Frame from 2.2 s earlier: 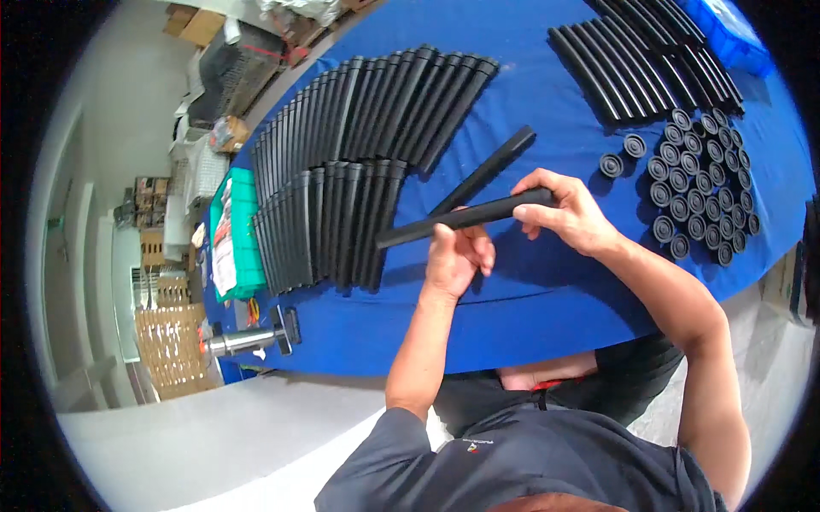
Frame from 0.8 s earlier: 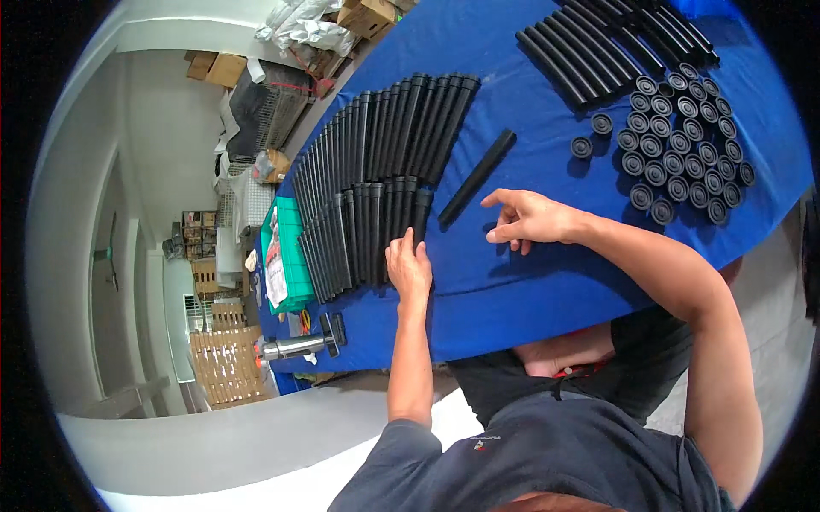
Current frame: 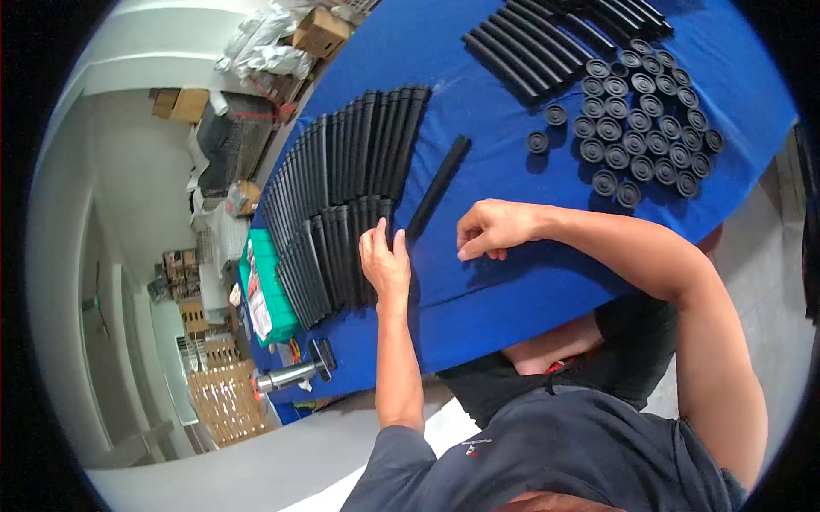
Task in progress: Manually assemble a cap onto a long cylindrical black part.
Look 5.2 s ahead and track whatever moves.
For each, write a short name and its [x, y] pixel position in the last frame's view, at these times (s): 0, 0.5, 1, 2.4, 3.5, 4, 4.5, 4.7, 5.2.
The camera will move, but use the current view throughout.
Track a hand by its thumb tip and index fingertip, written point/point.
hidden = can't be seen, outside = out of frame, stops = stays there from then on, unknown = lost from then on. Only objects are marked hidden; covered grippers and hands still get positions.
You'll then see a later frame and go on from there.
long black tube: [438, 186] [438, 186] [438, 186] [419, 245] [465, 296] [469, 303] [467, 307] [467, 304] [420, 290]
round black cap: [538, 142] [538, 142] [441, 156] hidden [483, 167] stops
left hand: [400, 231]/[383, 218] [528, 161]/[503, 126] [451, 160]/[434, 137] [425, 270]/[410, 254] [453, 319]/[457, 300] [459, 327]/[459, 306] [448, 318]/[461, 315] [453, 324]/[464, 309] [403, 304]/[400, 282]
right hand: [463, 256]/[470, 250] [469, 258]/[474, 258] [466, 243]/[458, 245] [485, 176]/[472, 155] [490, 301]/[452, 301] [497, 307]/[454, 311] [496, 306]/[454, 310] [495, 305]/[455, 309] [467, 293]/[432, 281]

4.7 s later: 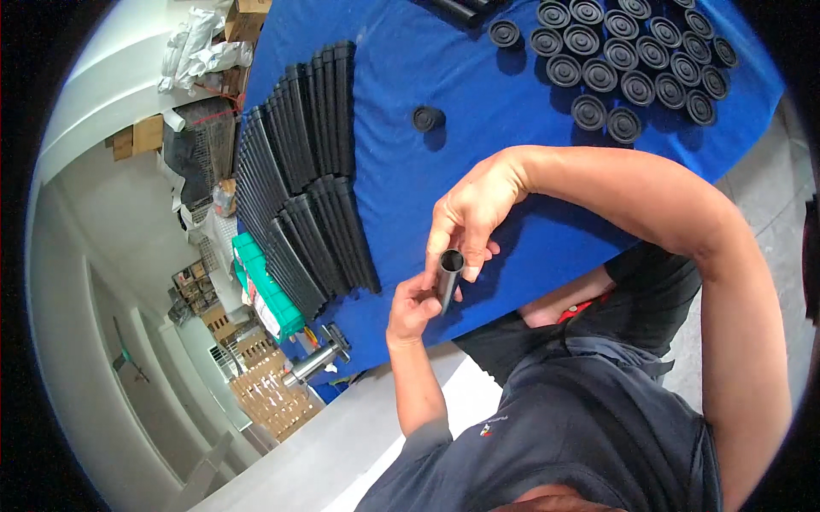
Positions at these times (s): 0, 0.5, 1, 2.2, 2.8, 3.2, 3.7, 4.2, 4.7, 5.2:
long black tube: [447, 280] [393, 277] [423, 263] [431, 272] [430, 269] [433, 272] [430, 269] [358, 244] [353, 207] [361, 197]
left hand: [438, 304]/[450, 278] [380, 292]/[373, 269] [416, 278]/[395, 270] [437, 280]/[415, 267] [438, 288]/[417, 267] [442, 292]/[426, 274] [453, 285]/[440, 271] [366, 244]/[360, 216] [345, 221]/[344, 193] [377, 179]/[365, 169]
right hand: [475, 282]/[433, 291] [440, 273]/[404, 261] [435, 248]/[423, 244] [458, 273]/[413, 280] [454, 274]/[416, 269] [460, 277]/[420, 277] [454, 270]/[414, 264] [418, 227]/[398, 216] [439, 140]/[416, 112] [418, 141]/[408, 123]

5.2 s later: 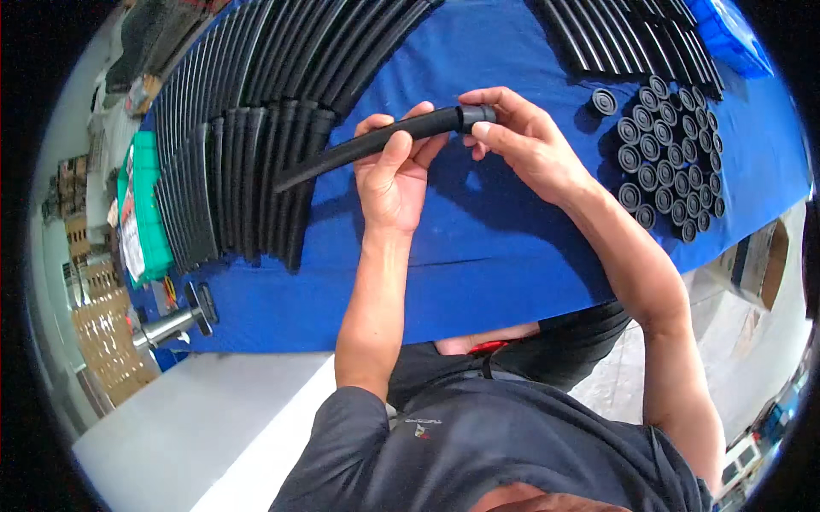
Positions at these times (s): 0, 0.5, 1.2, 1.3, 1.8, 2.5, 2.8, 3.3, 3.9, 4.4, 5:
long black tube: [369, 145] [372, 148] [372, 144] [374, 142] [388, 143] [389, 140] [393, 134] [384, 141] [374, 147] [393, 140] [375, 144]
round black cap: [477, 119] [487, 124] [487, 125] [489, 133] [500, 133] [484, 140] [485, 144] [473, 146] [464, 156] [500, 148] [466, 156]
left hand: [397, 135]/[389, 117] [413, 134]/[405, 118] [415, 131]/[408, 115] [416, 132]/[411, 119] [419, 135]/[419, 119] [391, 138]/[390, 121] [382, 132]/[386, 115] [371, 142]/[375, 122] [364, 142]/[368, 126] [397, 131]/[396, 119] [358, 138]/[362, 123]
right hand: [475, 126]/[462, 102] [482, 138]/[472, 109] [477, 146]/[471, 109] [472, 151]/[468, 116] [475, 150]/[475, 119] [460, 154]/[457, 130] [459, 157]/[458, 124] [449, 158]/[446, 135] [439, 169]/[435, 148] [465, 163]/[462, 137] [446, 174]/[440, 148]

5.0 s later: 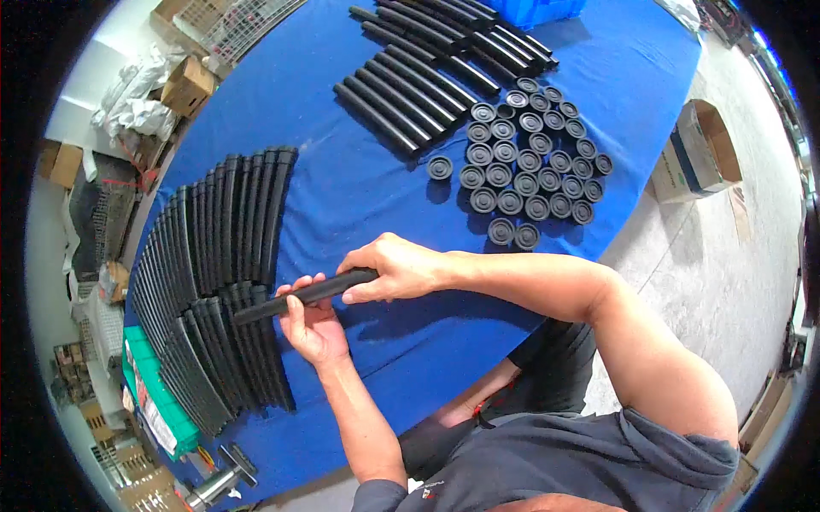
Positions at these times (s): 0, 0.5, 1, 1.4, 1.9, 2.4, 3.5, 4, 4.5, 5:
long black tube: [300, 298] [297, 301] [297, 276] stops
round black cap: [365, 275] [362, 271] [371, 262] [375, 260] [373, 259] [372, 266] [374, 263] [374, 265] [370, 265] [374, 259]
left hand: [287, 298]/[286, 284] [270, 303]/[286, 289] [273, 279]/[289, 253] [280, 276]/[290, 262] stops
right hand: [358, 297]/[347, 278] [356, 295]/[343, 274] [363, 280]/[352, 256] [359, 282]/[348, 256] [359, 280]/[348, 254] [360, 282]/[342, 255] [359, 285]/[350, 262] [361, 290]/[350, 272] [357, 282]/[343, 254] [359, 282]/[344, 252]

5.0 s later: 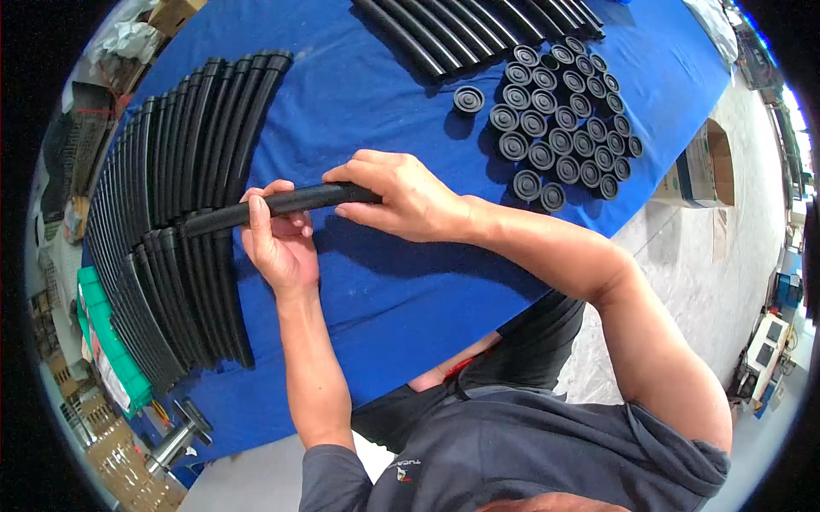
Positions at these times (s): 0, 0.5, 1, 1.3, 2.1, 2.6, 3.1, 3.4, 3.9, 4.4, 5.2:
long black tube: [273, 205] [272, 212] [273, 209] [276, 204] [273, 208] [275, 208] [270, 209] [299, 271] [324, 313] [322, 314] [368, 316]
round black cap: [365, 193] [363, 194] [364, 196] [366, 192] [365, 191] [368, 190] [377, 180] [372, 208] [348, 266] [358, 255] [422, 235]
left hand: [246, 200]/[259, 191] [244, 204]/[256, 194] [241, 203]/[259, 193] [243, 204]/[260, 192] [240, 203]/[256, 191] [246, 201]/[260, 192] [286, 219]/[296, 212] [312, 285]/[277, 262] [330, 317]/[312, 302] [338, 308]/[320, 288] [381, 323]/[367, 298]
right hand: [343, 219]/[330, 181] [340, 222]/[331, 190] [332, 216]/[325, 176] [338, 212]/[328, 176] [337, 217]/[332, 192] [339, 209]/[336, 195] [347, 201]/[335, 185] [358, 241]/[343, 227] [353, 295]/[342, 279] [360, 279]/[350, 268] [417, 276]/[394, 257]

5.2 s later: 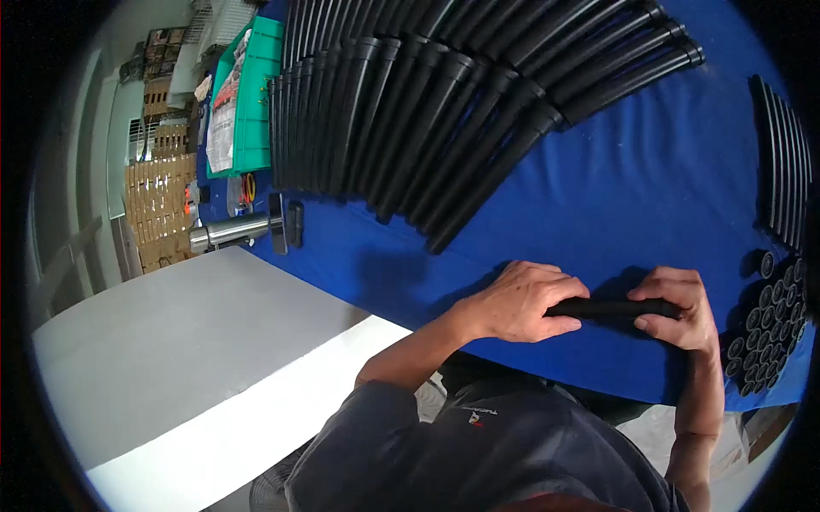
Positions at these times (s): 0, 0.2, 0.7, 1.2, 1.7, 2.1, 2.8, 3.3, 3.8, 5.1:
long black tube: [573, 308] [571, 299] [554, 293] [549, 281] [545, 262] [544, 270] [552, 267] [466, 183] [360, 110] [359, 102]
round black cap: [666, 308] [661, 299] [641, 279] [619, 265] [606, 249] [621, 256] [639, 258] [533, 122] [386, 43] [380, 44]
left hand: [573, 321]/[580, 292] [573, 315]/[580, 286] [557, 300]/[561, 268] [540, 284]/[536, 262] [536, 269]/[526, 244] [547, 272]/[539, 243] [556, 271]/[554, 241] [477, 215]/[463, 187] [368, 115]/[351, 97] [371, 109]/[349, 94]
right hand: [637, 328]/[635, 295] [633, 320]/[631, 287] [612, 286]/[618, 260] [599, 286]/[598, 262] [590, 278]/[589, 251] [602, 279]/[601, 255] [613, 270]/[613, 252] [625, 259]/[629, 198] [618, 254]/[618, 203] [616, 254]/[613, 217]

